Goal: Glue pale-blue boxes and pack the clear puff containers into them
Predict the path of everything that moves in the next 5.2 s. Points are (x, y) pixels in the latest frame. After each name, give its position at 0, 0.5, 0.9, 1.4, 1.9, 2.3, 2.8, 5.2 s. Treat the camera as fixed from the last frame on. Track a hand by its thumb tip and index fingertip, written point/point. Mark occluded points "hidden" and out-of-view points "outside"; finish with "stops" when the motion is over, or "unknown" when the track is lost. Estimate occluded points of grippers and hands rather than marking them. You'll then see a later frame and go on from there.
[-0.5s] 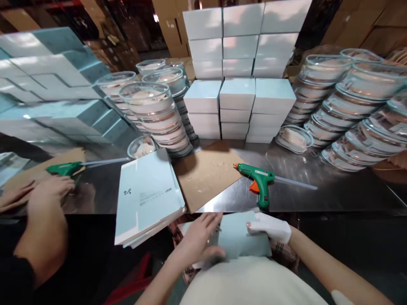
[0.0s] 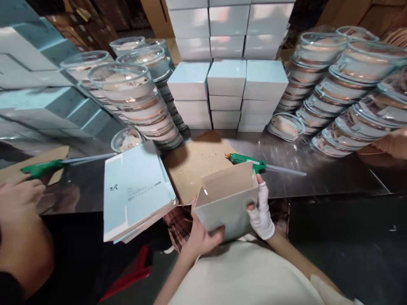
green glue gun: (248, 163) (248, 163) (249, 168) (273, 154) (242, 199) (265, 174) (259, 173) (259, 173)
pale-blue box: (228, 206) (233, 206) (213, 214) (225, 207) (230, 210) (224, 209) (231, 212) (202, 183)
left hand: (219, 227)/(212, 211) (226, 224)/(218, 203) (205, 211)/(200, 204) (217, 197)/(212, 191) (228, 198)/(223, 191) (217, 198)/(211, 192) (220, 203)/(214, 194) (205, 205)/(187, 188)
right hand: (251, 212)/(258, 178) (250, 194)/(255, 178) (249, 178)/(258, 180) (260, 177)/(264, 175) (242, 205)/(244, 205) (255, 186)/(256, 187) (246, 173)/(244, 169) unknown

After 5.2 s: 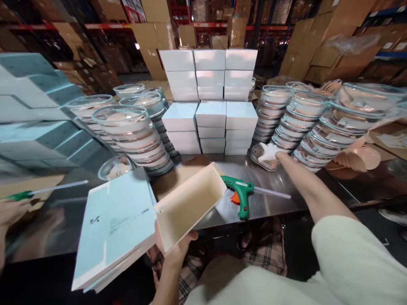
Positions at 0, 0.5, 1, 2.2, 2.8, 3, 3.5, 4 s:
green glue gun: (240, 189) (240, 189) (240, 189) (260, 174) (225, 211) (248, 199) (235, 186) (228, 182)
pale-blue box: (189, 206) (224, 198) hidden (209, 217) (212, 226) (211, 223) (208, 230) (215, 234)
left hand: (191, 228)/(174, 212) (235, 230)/(204, 194) unknown

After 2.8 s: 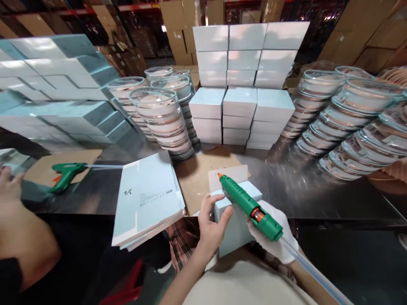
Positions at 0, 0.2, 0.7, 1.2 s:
green glue gun: (250, 207) (274, 198) (258, 182) (256, 178)
pale-blue box: (234, 219) (232, 215) (230, 222) (239, 228)
left hand: (228, 206)/(223, 199) (224, 205)/(219, 199) (214, 208)/(212, 201) (217, 206)/(207, 189)
right hand: (249, 215)/(253, 218) (264, 211)/(270, 214) (258, 182)/(261, 189) (269, 211)/(249, 196)

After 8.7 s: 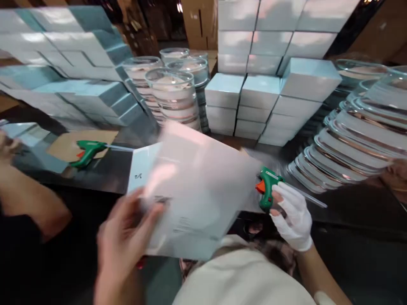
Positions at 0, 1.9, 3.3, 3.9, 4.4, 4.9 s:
green glue gun: (268, 182) (268, 182) hidden (272, 186) (277, 187) (277, 187)
pale-blue box: hidden (260, 220) (254, 206) (242, 222) (250, 230) (230, 212)
right hand: (274, 209)/(270, 196) (278, 219)/(285, 210) unknown

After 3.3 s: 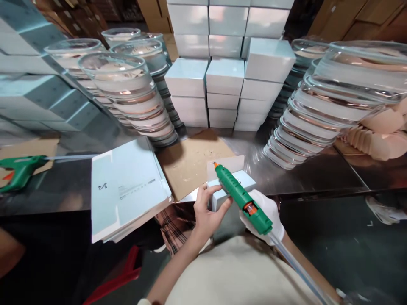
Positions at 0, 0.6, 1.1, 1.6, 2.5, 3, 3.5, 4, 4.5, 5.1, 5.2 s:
green glue gun: hidden (246, 166) (248, 166) (248, 166) (248, 166) (248, 166) (248, 166) (247, 166) (269, 159) (240, 193) (249, 187)
pale-blue box: (229, 188) (218, 206) (226, 211) (204, 199) (218, 184) (228, 184) (224, 178) (219, 182) (216, 200) (224, 199) (222, 200)
clear puff container: (362, 66) (362, 66) (362, 66) (362, 66) (369, 71) (284, 135) (221, 182) hidden hidden hidden hidden
left hand: (228, 198)/(221, 189) (210, 202)/(203, 194) (212, 202)/(197, 185) (180, 198)/(171, 194) (218, 197)/(190, 176) (244, 198)/(216, 168) (208, 210)/(203, 184) (212, 211)/(203, 190) (208, 202)/(199, 193) (222, 196)/(214, 187) (218, 196)/(209, 188)

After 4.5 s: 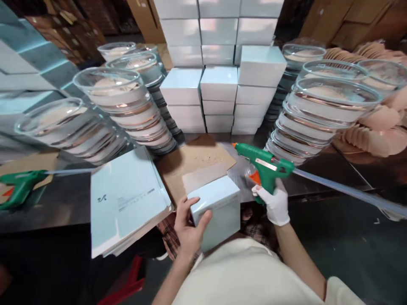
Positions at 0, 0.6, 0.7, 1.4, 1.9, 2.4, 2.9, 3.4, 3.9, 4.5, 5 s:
green glue gun: (266, 164) (238, 202) (246, 194) (236, 167) stops
pale-blue box: (215, 208) (223, 207) (221, 209) (227, 208) (225, 219) (213, 196) (217, 60) (219, 63) stops
pale-blue box: (128, 199) (128, 199) (128, 199) (128, 199) (128, 199) (128, 199) (128, 199) (114, 204) (213, 221) (204, 204) (225, 204)
left hand: (208, 211)/(198, 202) (221, 204)/(213, 195) (217, 205)/(208, 196) (218, 210)/(208, 200) (213, 204)/(208, 199) (176, 182)/(175, 177) (156, 214)/(121, 203) (88, 205)/(54, 205) (193, 218)/(193, 206) (193, 225)/(190, 209) (208, 226)/(204, 210)
right hand: (254, 185)/(257, 187) (238, 212)/(244, 211) (244, 207)/(250, 207) (237, 178)/(234, 170) (237, 204)/(227, 195) (233, 212)/(230, 214) (213, 61)/(222, 50) (218, 162)/(211, 145) (233, 216)/(224, 211) (253, 216)/(254, 182) (244, 200)/(239, 192)

